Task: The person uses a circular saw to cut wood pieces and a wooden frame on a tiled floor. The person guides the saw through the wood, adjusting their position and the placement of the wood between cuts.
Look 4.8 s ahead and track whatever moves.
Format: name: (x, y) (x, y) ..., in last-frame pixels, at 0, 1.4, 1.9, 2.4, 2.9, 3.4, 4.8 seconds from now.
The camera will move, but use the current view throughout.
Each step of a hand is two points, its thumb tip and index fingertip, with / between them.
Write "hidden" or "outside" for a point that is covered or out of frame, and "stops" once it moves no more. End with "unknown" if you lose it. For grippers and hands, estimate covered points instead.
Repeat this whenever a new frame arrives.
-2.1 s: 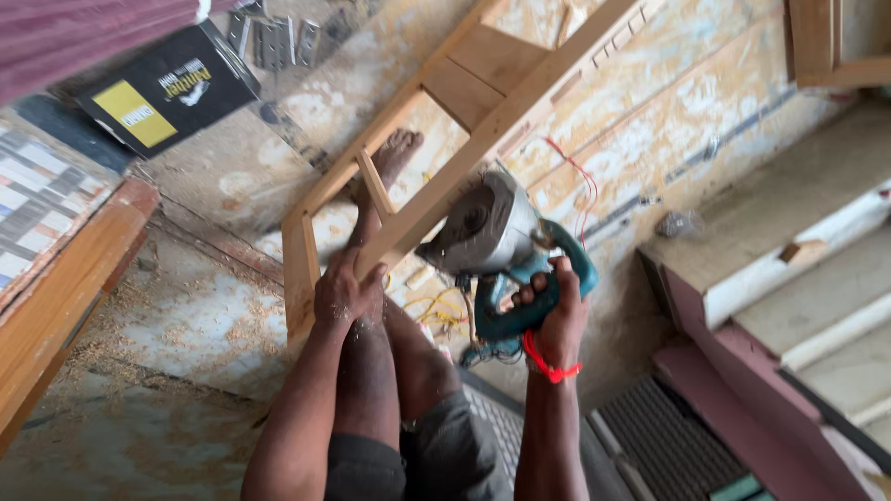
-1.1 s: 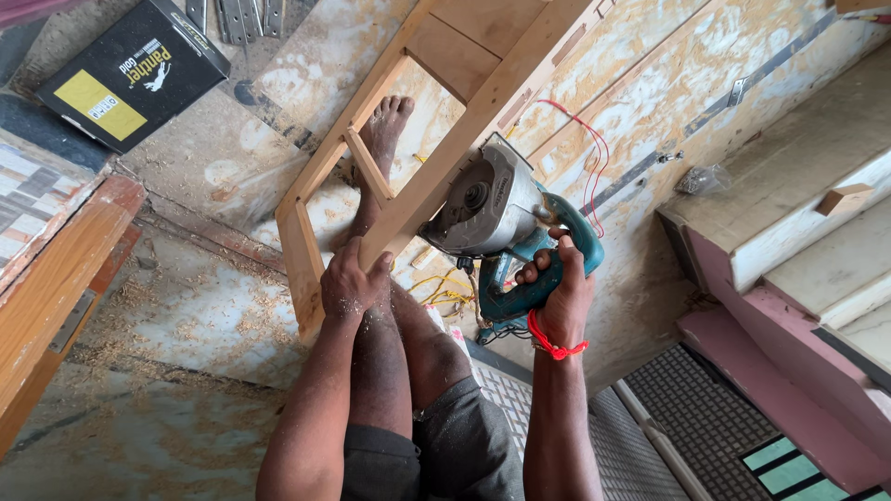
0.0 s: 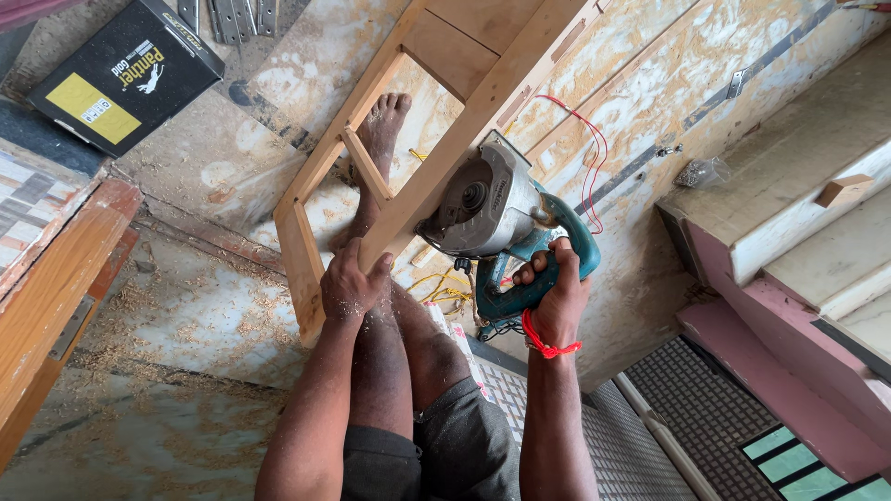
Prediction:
teal and silver circular saw: (505, 225) (512, 215) (524, 207) (512, 238) (496, 219) (495, 217) (525, 209)
left hand: (390, 256)/(356, 239) (386, 257)/(355, 241) (388, 259)/(357, 243) (370, 249)/(344, 236) stops
right hand: (562, 247)/(552, 247) (570, 235)/(557, 235) (589, 226)/(572, 222) (577, 251)/(561, 240) (555, 229)/(543, 222) (554, 235)/(542, 231) (594, 220)/(576, 207)

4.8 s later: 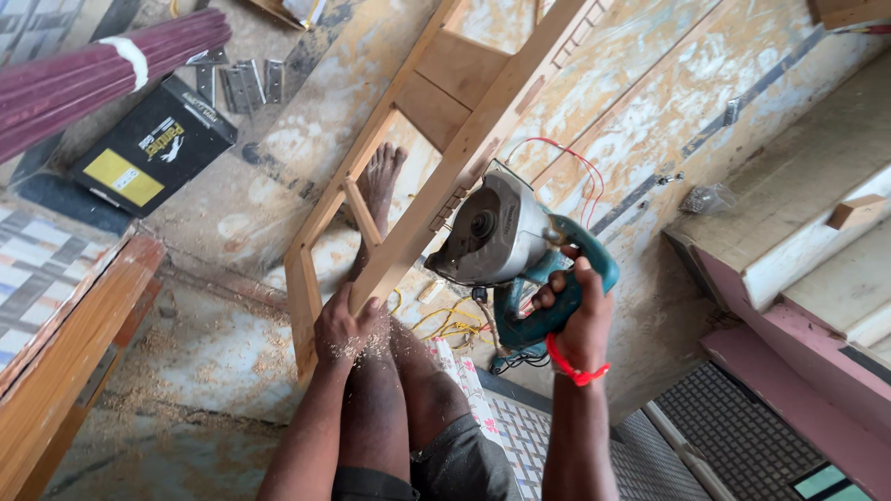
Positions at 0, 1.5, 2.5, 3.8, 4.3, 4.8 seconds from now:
teal and silver circular saw: (515, 255) (640, 103) (641, 103) outside outside outside
wooden door frame with middle panel: (466, 109) (468, 120) (472, 120) (468, 150) (454, 155) (459, 154)
left hand: (378, 296)/(351, 282) (380, 303)/(358, 295) (383, 301)/(362, 295) (365, 325)/(350, 312) (360, 326)/(336, 311) (366, 329)/(350, 317)
right hand: (582, 262)/(566, 249) (726, 85)/(706, 103) (734, 93)/(711, 109) outside outside outside

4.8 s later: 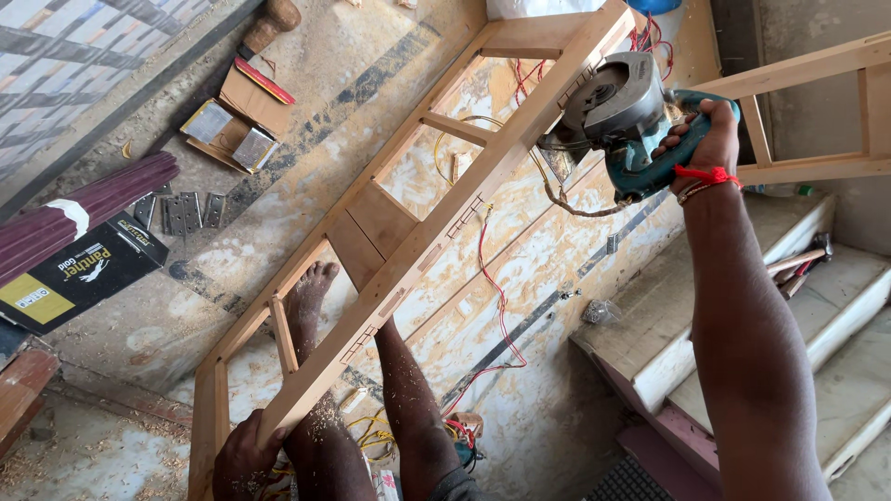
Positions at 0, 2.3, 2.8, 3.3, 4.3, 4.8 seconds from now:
teal and silver circular saw: (628, 120) (616, 249) (388, 309) (186, 400) (151, 400) (150, 397)
wooden door frame with middle panel: (390, 239) (395, 142) (309, 180) (196, 258) (154, 328) (154, 328)
left hand: (281, 425)/(265, 410) (255, 310)/(247, 303) (116, 350)/(139, 361) (109, 342)/(135, 351) (106, 326)/(130, 332) (106, 327)/(131, 334)
right hand: (706, 100)/(697, 118) (697, 253)/(669, 236) (432, 311)/(419, 277) (150, 370)/(188, 366) (57, 401)/(126, 381) (60, 402)/(129, 380)

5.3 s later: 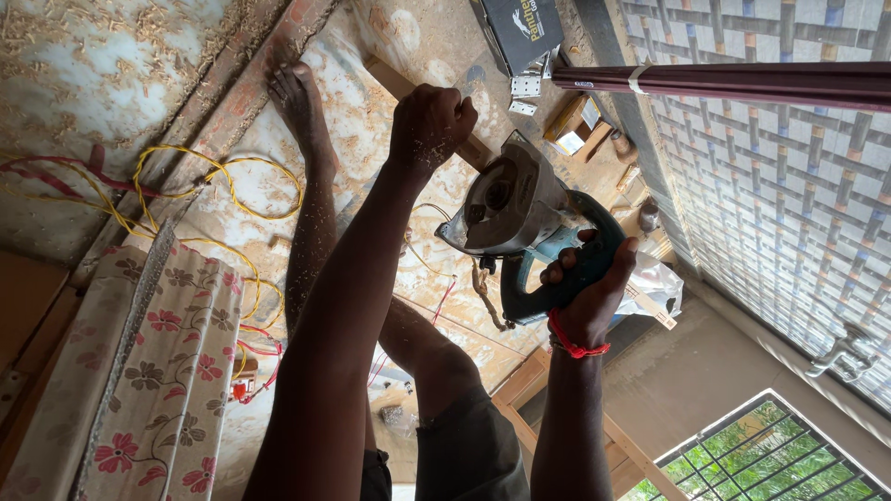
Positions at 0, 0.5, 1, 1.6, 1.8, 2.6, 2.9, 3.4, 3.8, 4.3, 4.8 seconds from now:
teal and silver circular saw: (526, 225) (527, 271) (547, 269) (547, 254) (547, 254) (549, 249) (528, 266) (528, 250) (533, 241) (522, 253) (512, 243)
wooden door frame with middle panel: (476, 153) (558, 219) (573, 224) (500, 176) (500, 175) (496, 177) (493, 175) (483, 168) (483, 168) (479, 167) (471, 163)
left hand: (468, 101)/(452, 116) (462, 100)/(448, 115) (453, 94)/(436, 114) (451, 95)/(432, 117) (450, 96)/(433, 117) stops
right hand: (639, 246)/(584, 240) (634, 292)/(582, 286) (643, 292)/(594, 286) (645, 281)/(592, 267) (644, 282)/(592, 268) (648, 278)/(597, 265) (628, 290)/(580, 283) (628, 279)/(577, 266) (636, 271)/(585, 259) (625, 281)/(574, 272) (616, 274)/(564, 261)

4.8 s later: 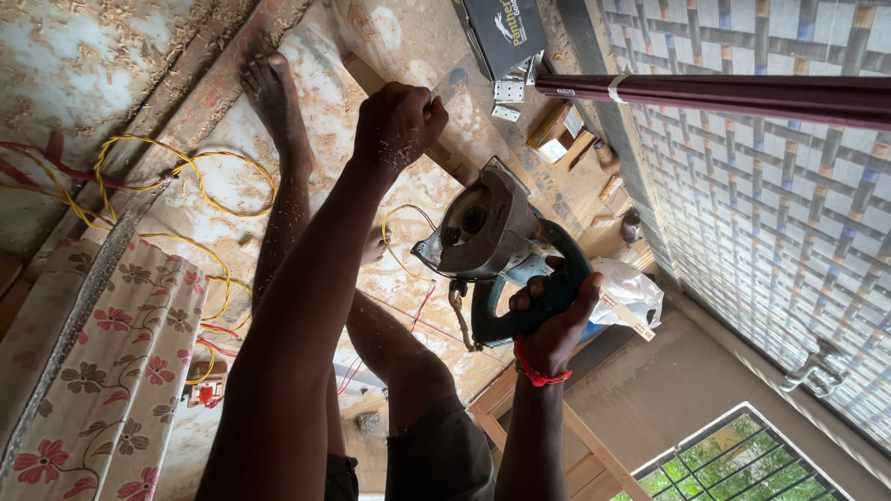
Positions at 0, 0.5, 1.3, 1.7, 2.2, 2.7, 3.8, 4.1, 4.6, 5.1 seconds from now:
teal and silver circular saw: (498, 248) (502, 242) (504, 326) (473, 387) (466, 345) (467, 329) (469, 320) (468, 320) (471, 320) (462, 316)
wooden door frame with middle panel: (459, 164) (455, 163) (522, 205) (542, 298) (437, 210) (438, 217) stops
left hand: (438, 100)/(423, 115) (438, 101)/(422, 113) (411, 106)/(401, 106) (379, 153)/(364, 162) (346, 158)/(311, 156) (361, 170)/(320, 167) (369, 168)/(327, 170) stops
right hand: (604, 282)/(552, 267) (608, 272)/(555, 258) (569, 375)/(544, 349) (485, 435)/(483, 409) (467, 387)/(463, 376) (465, 369)/(460, 362) (468, 361)/(465, 351) (468, 360)/(464, 352) (470, 359)/(467, 351) (459, 358)/(457, 355)

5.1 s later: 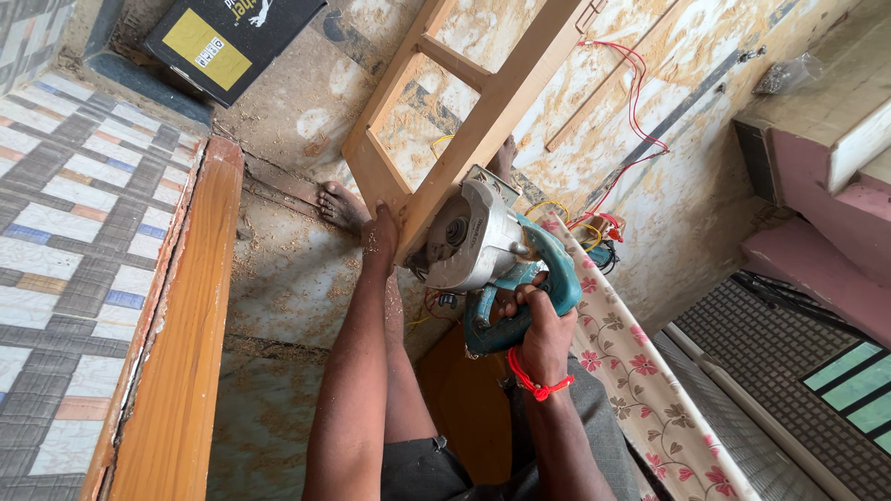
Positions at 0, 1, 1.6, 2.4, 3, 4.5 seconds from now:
teal and silver circular saw: (490, 255) (492, 245) (505, 233) (502, 257) (497, 255) (518, 247)
wooden door frame with middle panel: (479, 77) (485, 71) (487, 73) (480, 74) (480, 74) (518, 31)
right hand: (529, 289)/(536, 277) (534, 283)/(543, 270) (548, 271)/(553, 256) (545, 284)/(549, 265) (541, 287)/(546, 271) (562, 277)/(565, 263)

